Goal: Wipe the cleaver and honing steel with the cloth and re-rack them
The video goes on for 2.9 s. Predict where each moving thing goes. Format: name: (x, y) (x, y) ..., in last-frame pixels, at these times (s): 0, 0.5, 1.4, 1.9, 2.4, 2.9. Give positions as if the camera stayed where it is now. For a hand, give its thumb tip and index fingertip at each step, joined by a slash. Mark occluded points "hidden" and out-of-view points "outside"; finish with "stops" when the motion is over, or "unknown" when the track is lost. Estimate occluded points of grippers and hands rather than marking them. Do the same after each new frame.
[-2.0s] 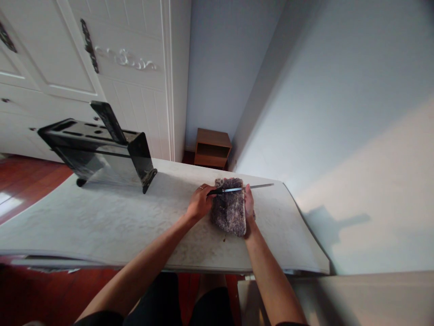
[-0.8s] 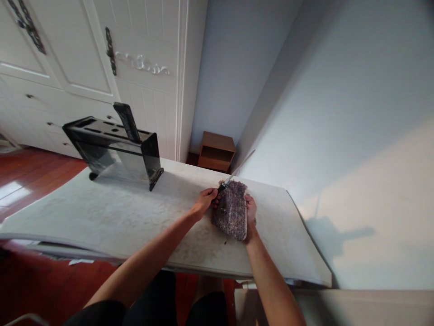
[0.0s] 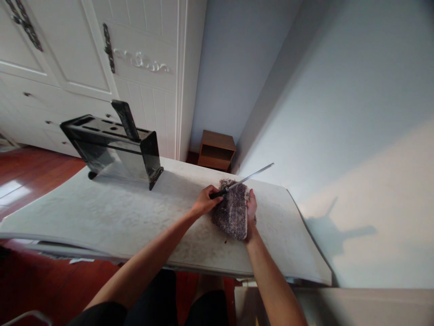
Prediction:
black-handled honing steel: (241, 181) (248, 190) (251, 202) (245, 187) (244, 185) (232, 179)

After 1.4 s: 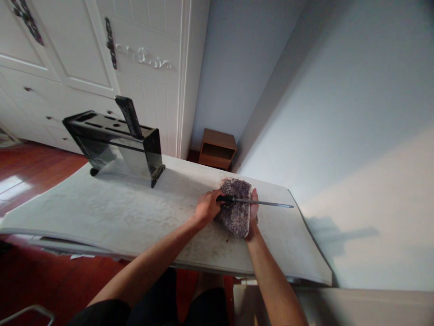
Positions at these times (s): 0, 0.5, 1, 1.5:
black-handled honing steel: (253, 202) (247, 186) (246, 185) (235, 178)
left hand: (222, 202)/(224, 196) (222, 199)/(222, 192) (221, 195)/(221, 191) (224, 190)/(220, 199)

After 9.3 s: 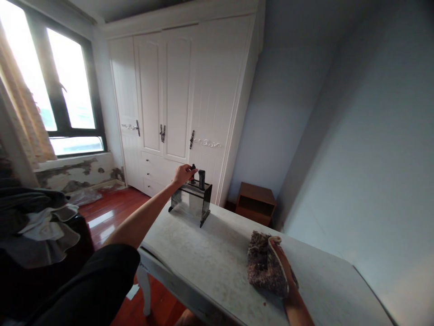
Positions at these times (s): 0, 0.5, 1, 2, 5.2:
mottled purple-grey cloth: hidden (265, 263) (264, 261) (285, 270) (357, 310)
left hand: (199, 167)/(193, 172) (198, 168)/(193, 166) (233, 228)/(233, 229) (259, 282)/(263, 272) (252, 285)/(259, 291)

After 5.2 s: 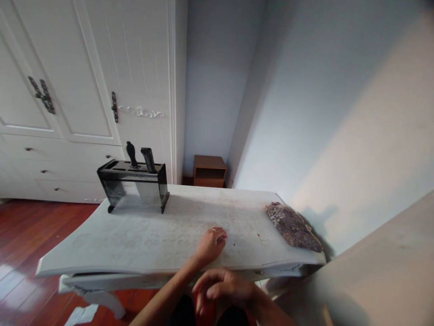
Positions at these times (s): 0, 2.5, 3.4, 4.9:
black-handled honing steel: (134, 162) (134, 162) (171, 156) (270, 166)
black and clear knife rack: (135, 187) (133, 187) (171, 181) (267, 182)
left hand: (223, 239)/(228, 241) (96, 173)/(117, 175) unknown
right hand: (207, 299)/(194, 296) (154, 187)/(158, 169) (194, 178)/(191, 169) (284, 180)/(282, 180)

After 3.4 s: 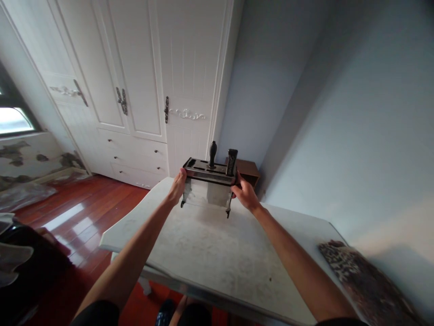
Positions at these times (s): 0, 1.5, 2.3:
black-handled honing steel: (212, 160) (332, 187) (345, 190)
black and clear knife rack: (209, 187) (331, 207) (337, 212)
right hand: (233, 187)/(229, 176) (352, 210)/(347, 209) (372, 221)/(370, 213)

